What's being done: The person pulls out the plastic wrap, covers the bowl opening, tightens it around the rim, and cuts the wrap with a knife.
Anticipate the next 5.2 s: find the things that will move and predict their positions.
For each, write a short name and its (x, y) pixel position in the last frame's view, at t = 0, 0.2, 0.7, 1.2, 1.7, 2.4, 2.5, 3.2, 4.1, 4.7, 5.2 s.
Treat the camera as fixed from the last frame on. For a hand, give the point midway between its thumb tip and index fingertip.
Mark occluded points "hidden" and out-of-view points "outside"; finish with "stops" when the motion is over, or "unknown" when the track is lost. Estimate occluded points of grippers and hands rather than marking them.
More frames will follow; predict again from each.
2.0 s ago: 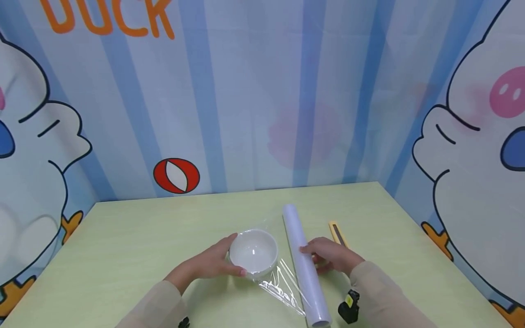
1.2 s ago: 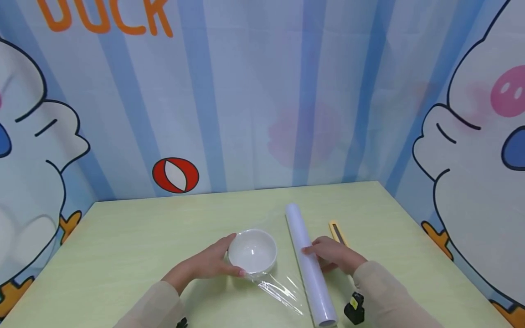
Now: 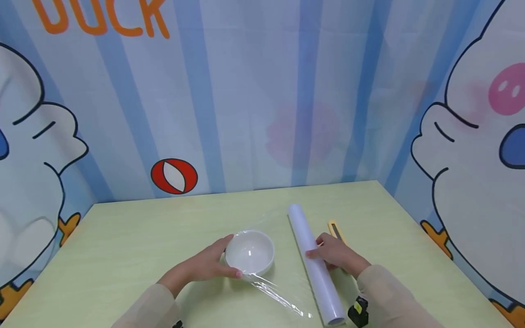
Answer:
white bowl: (250, 254) (249, 255) (250, 254) (249, 253) (249, 253) (248, 253) (248, 253) (249, 254) (248, 255) (262, 254) (262, 254)
yellow utility knife: (337, 235) (337, 235) (340, 246) (337, 243) (342, 246) (331, 235) (331, 234) (330, 238) (341, 248) (331, 240) (320, 239)
left hand: (242, 246) (242, 246) (240, 246) (242, 246) (242, 247) (242, 247) (242, 247) (243, 247) (239, 243) (252, 216) (265, 221)
right hand: (306, 245) (307, 243) (338, 240) (336, 244) (335, 247) (324, 230) (323, 230) (321, 235) (331, 240) (320, 231) (312, 230)

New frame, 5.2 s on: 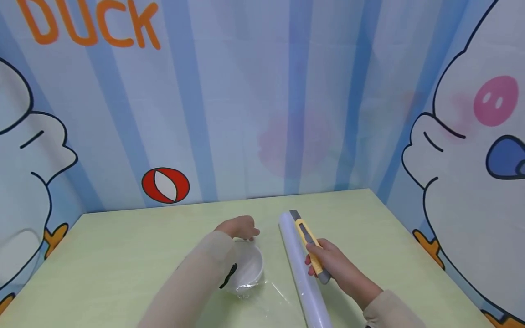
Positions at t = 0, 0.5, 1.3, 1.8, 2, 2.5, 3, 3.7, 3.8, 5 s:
yellow utility knife: (311, 249) (299, 246) (279, 247) (280, 250) (282, 251) (286, 255) (290, 259) (299, 274) (302, 276) outside
left hand: (256, 230) (258, 230) (259, 228) (261, 226) (262, 226) (263, 225) (260, 225) (262, 222) stops
right hand: (303, 239) (291, 236) (276, 239) (279, 245) (281, 246) (283, 249) (284, 249) (289, 261) (292, 265) (324, 318)

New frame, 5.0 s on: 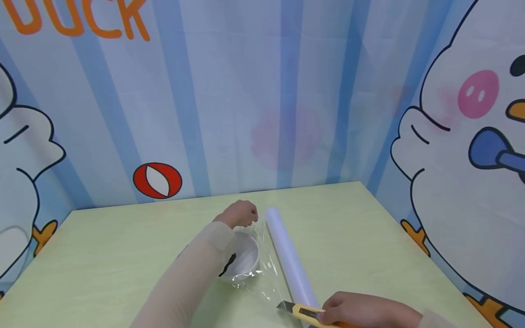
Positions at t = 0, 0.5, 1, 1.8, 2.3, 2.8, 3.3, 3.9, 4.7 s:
white bowl: (243, 257) (243, 257) (243, 257) (232, 257) (232, 258) (233, 259) (232, 258) (233, 258) hidden
yellow utility knife: (323, 320) hidden hidden (318, 257) (314, 247) (315, 248) (317, 249) (320, 252) (320, 253)
left hand: (257, 214) (257, 213) (250, 213) (228, 248) (233, 251) stops

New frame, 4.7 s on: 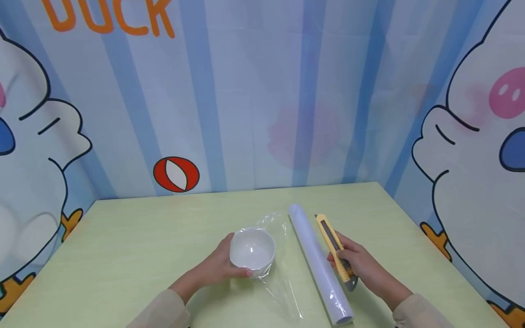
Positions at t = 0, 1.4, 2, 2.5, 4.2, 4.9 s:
yellow utility knife: (336, 251) (355, 246) (353, 249) (359, 252) (372, 250) (371, 250)
right hand: (328, 234) (349, 237) (347, 239) (353, 240) (367, 235) (313, 212)

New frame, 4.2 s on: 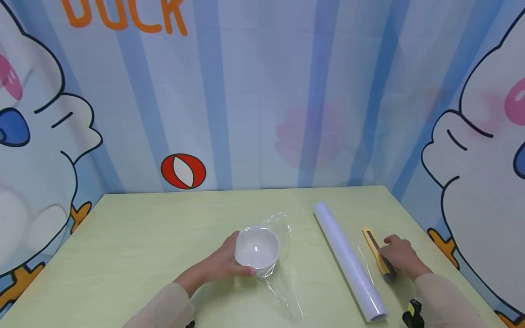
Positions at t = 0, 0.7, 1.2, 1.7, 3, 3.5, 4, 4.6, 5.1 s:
right hand: (373, 239) (319, 214) (290, 212) (278, 218) (275, 234) (277, 241) (273, 245) (273, 253) (284, 252)

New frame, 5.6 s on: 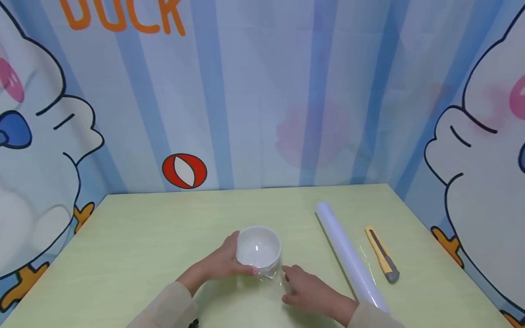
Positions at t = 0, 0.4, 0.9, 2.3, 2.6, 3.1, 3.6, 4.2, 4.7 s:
clear plastic wrap sheet: (271, 259) (269, 257) (267, 254) (263, 251) stops
right hand: (280, 273) (284, 264) (283, 253) (279, 251) (277, 245) (275, 244) (278, 248) (274, 238) (274, 239)

